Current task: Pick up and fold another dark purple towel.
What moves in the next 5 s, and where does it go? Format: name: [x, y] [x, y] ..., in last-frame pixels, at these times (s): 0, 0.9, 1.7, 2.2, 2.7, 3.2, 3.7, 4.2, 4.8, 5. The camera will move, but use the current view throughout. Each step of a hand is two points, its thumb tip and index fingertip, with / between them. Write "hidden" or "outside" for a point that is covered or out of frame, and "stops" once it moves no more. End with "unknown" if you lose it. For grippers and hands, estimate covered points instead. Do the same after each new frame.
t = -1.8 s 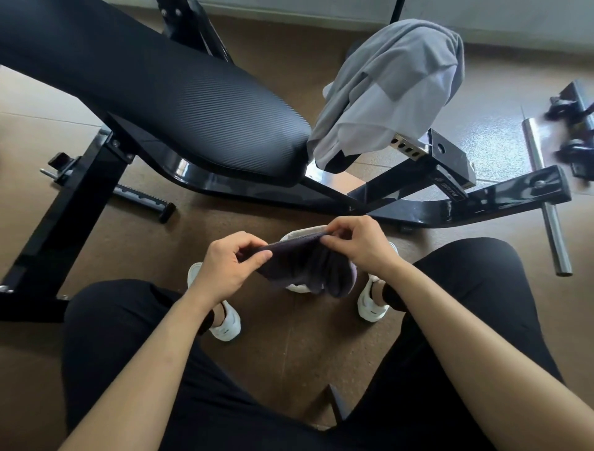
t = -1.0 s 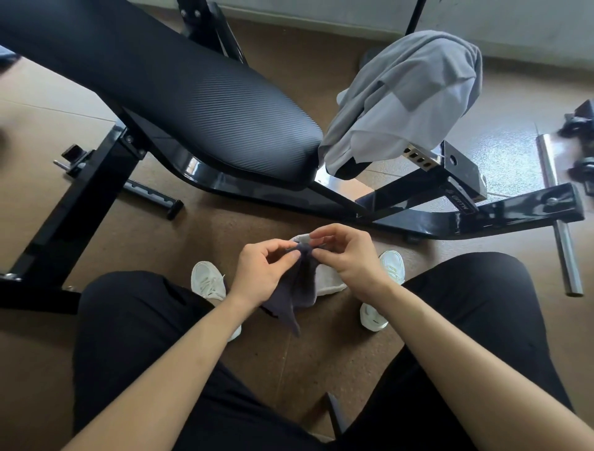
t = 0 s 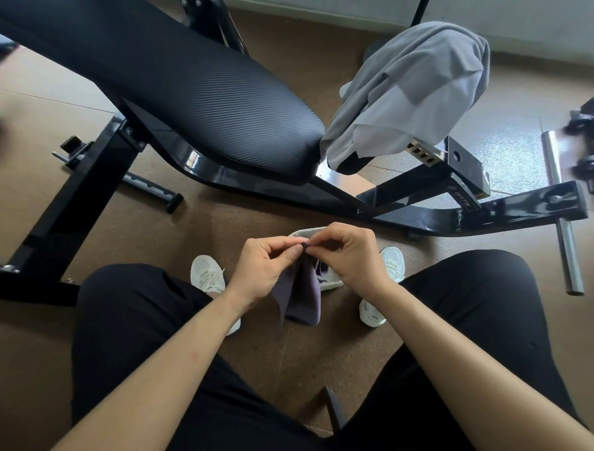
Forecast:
dark purple towel: [300, 288] [281, 256] [296, 253] [293, 254] [305, 250] [302, 261] [307, 270] [311, 260] [298, 255] [293, 255]
left hand: [297, 249]/[304, 237] [242, 220]/[250, 215] [214, 231]/[221, 226] [224, 227]/[230, 223] [255, 235]/[257, 230] [303, 246]/[303, 238] [293, 253]/[308, 238] [297, 274]/[291, 222] [283, 239]/[286, 230] [285, 234]/[289, 227]
right hand: [309, 249]/[310, 243] [325, 274]/[319, 272] [364, 242]/[367, 230] [365, 234]/[365, 233] [349, 230]/[348, 229] [315, 241]/[314, 235] [306, 248]/[311, 233] [324, 244]/[323, 236] [339, 242]/[336, 230] [320, 257]/[313, 217]

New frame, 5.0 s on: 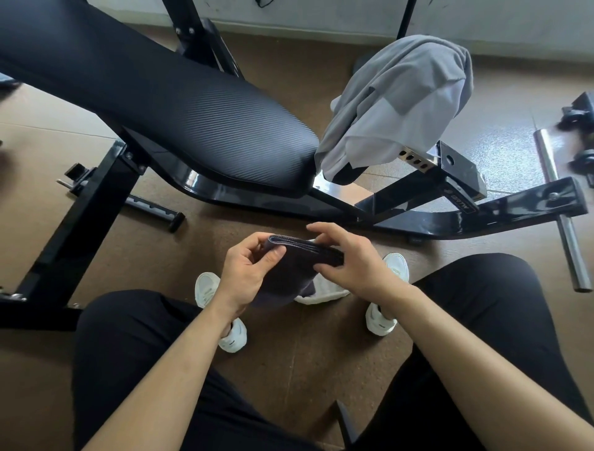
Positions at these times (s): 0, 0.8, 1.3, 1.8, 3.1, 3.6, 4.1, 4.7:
dark purple towel: [291, 269] [309, 290] [330, 254] [335, 249] [299, 268] [309, 271] [305, 281] [310, 303]
left hand: [281, 248]/[284, 241] [288, 267]/[292, 257] [289, 297]/[290, 278] [271, 270]/[272, 266] [300, 283]/[282, 226] [287, 270]/[292, 231] [300, 260]/[295, 239] [289, 258]/[295, 256]
right hand: [317, 268]/[307, 229] [330, 273]/[295, 252] [363, 244]/[352, 211] [405, 229]/[405, 199] [314, 277]/[304, 240] [299, 275]/[303, 231] [300, 284]/[294, 248] [335, 285]/[300, 269]

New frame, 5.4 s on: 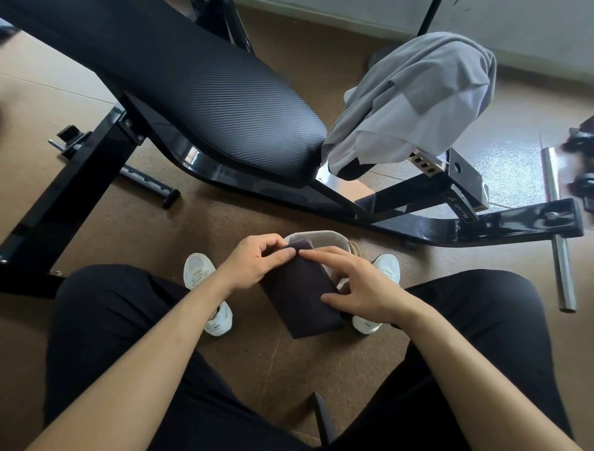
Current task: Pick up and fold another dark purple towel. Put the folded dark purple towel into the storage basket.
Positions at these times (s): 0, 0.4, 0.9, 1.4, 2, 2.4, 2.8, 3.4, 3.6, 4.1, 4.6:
dark purple towel: [302, 291] [313, 272] [304, 265] [315, 245] [309, 249] [308, 246] [313, 244] [314, 244] [309, 260] [317, 254] [314, 252]
left hand: [291, 249]/[294, 255] [287, 266]/[283, 259] [286, 246]/[267, 222] [289, 249]/[300, 222] [300, 282]/[291, 217] [308, 272]/[302, 213] [304, 264]/[316, 238] [314, 276]/[312, 221] [319, 288]/[308, 234] [324, 277]/[306, 245] [300, 263]/[300, 240]
right hand: [323, 296]/[302, 251] [343, 278]/[324, 233] [334, 275]/[322, 227] [340, 258]/[340, 214] [327, 270]/[328, 220] [317, 265]/[318, 218] [307, 255]/[326, 209] [319, 251]/[338, 205] [317, 274]/[312, 239] [330, 268]/[317, 244] [323, 262]/[317, 239]

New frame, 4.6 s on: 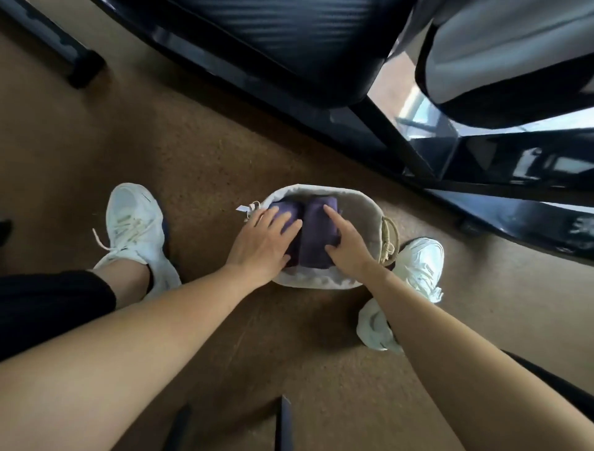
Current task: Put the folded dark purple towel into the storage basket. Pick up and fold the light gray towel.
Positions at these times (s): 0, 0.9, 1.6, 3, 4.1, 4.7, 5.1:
dark purple towel: [318, 232] [311, 241] [308, 283] stops
light gray towel: [455, 9] [455, 9] [455, 9] outside [298, 23] [274, 219] [249, 333]
left hand: [294, 252]/[299, 213] [282, 262]/[285, 228] [303, 251]/[304, 241] unknown
right hand: [329, 249]/[328, 209] [306, 256]/[305, 219] [361, 254]/[368, 261] unknown

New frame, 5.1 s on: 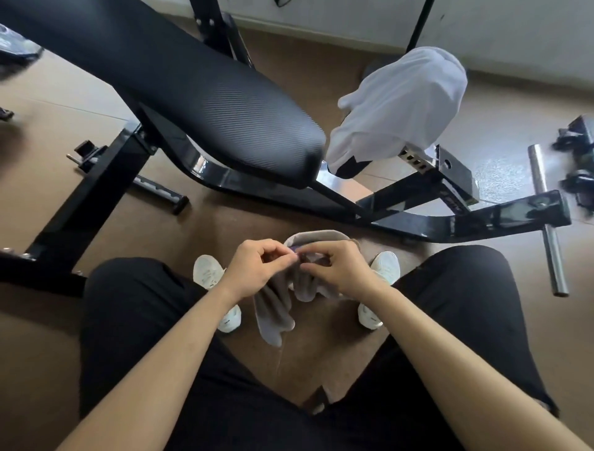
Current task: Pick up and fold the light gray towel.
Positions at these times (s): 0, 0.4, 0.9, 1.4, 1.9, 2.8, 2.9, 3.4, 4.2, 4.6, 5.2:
light gray towel: [286, 296] [310, 255] [303, 277] [306, 273] [310, 256] [299, 282] [299, 283] [284, 279] [263, 267] [263, 263] [279, 255]
left hand: [293, 259]/[294, 258] [279, 268]/[274, 266] [296, 261]/[301, 256] [276, 266]/[275, 262] [275, 243]/[279, 239] [294, 255]/[297, 242] [295, 255]/[297, 242] [273, 244]/[282, 239] [236, 226]/[245, 221] [198, 232]/[206, 228] [204, 228]/[213, 224]
right hand: [303, 267]/[298, 252] [337, 214]/[337, 215] [314, 262]/[311, 232] [326, 236]/[329, 238] [338, 236]/[345, 231] [306, 253]/[298, 244] [311, 257]/[295, 246] [295, 256]/[292, 246] [294, 279]/[298, 278] [329, 273]/[330, 273] [344, 238]/[346, 236]

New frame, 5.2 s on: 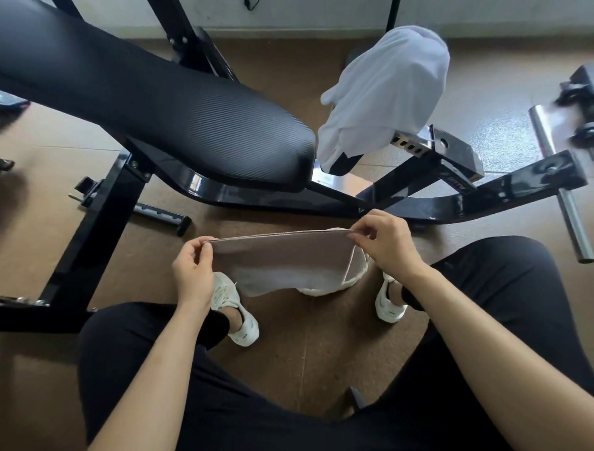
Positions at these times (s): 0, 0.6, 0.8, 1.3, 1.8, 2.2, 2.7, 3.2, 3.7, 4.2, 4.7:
light gray towel: [288, 260] [303, 261] [307, 259] [308, 278] [308, 280] [309, 274] [310, 277] [287, 285] [291, 283] [313, 262] [350, 243]
left hand: [207, 245]/[215, 240] [237, 252]/[238, 249] [265, 254]/[265, 249] [298, 259]/[300, 252] [292, 264]/[306, 251] [292, 263]/[302, 245] [289, 276]/[290, 267] [287, 252]/[287, 245] [286, 258]/[288, 250] [298, 285]/[292, 279] [305, 291]/[300, 288]
right hand: [350, 236]/[351, 233] [356, 225]/[357, 231] [342, 233]/[338, 235] [310, 256]/[308, 250] [304, 263]/[304, 250] [318, 256]/[312, 250] [333, 250]/[323, 245] [310, 272]/[290, 257] [314, 283]/[289, 277] [343, 244]/[319, 220] [406, 213]/[395, 180]

